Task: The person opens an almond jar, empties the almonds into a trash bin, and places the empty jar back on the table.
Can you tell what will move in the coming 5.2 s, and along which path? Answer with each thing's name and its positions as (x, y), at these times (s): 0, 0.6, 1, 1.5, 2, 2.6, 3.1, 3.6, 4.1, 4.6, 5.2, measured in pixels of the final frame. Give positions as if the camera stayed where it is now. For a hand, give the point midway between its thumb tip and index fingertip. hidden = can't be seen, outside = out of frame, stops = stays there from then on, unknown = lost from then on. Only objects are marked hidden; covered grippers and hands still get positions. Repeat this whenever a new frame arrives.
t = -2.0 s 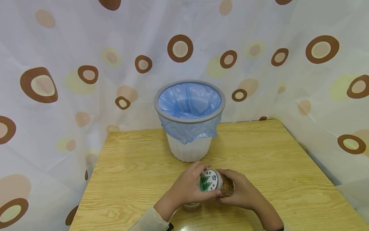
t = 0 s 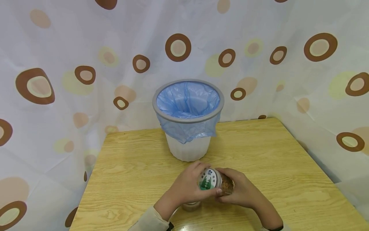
jar lid with green tree label: (208, 180) (209, 183) (209, 182) (208, 181) (208, 181) (206, 178) (203, 175) (200, 172) (188, 167) (180, 167) (175, 171)
left hand: (220, 176) (221, 180) (220, 178) (219, 176) (217, 173) (216, 172) (214, 169) (210, 166) (197, 162) (189, 161) (184, 166)

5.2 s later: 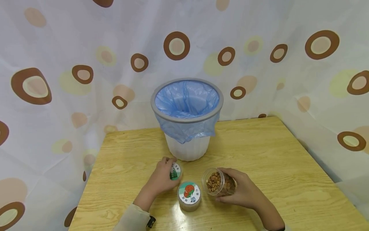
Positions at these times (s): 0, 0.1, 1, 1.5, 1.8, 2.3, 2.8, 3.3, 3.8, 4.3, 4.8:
left hand: (183, 166) (184, 167) (185, 174) (184, 175) (184, 172) (180, 156) (170, 141) (168, 129) (175, 119) (182, 110) (187, 106)

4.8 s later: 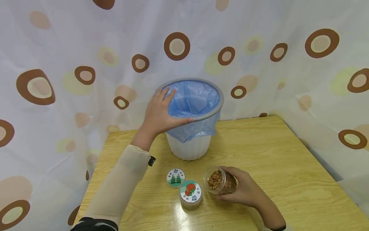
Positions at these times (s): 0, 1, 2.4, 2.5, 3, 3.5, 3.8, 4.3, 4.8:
clear plastic almond jar: (221, 181) (226, 170) (239, 132) (239, 128) (239, 116) (239, 105) (237, 99) (232, 93) (227, 90)
right hand: (221, 180) (227, 169) (239, 131) (240, 128) (239, 116) (238, 109) (236, 104) (230, 99) (226, 95)

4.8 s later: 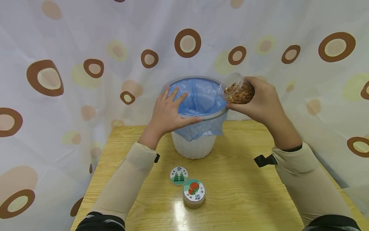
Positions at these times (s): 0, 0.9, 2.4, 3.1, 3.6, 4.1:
clear plastic almond jar: (238, 90) (231, 86) hidden (225, 86) stops
right hand: (236, 95) (233, 88) unknown

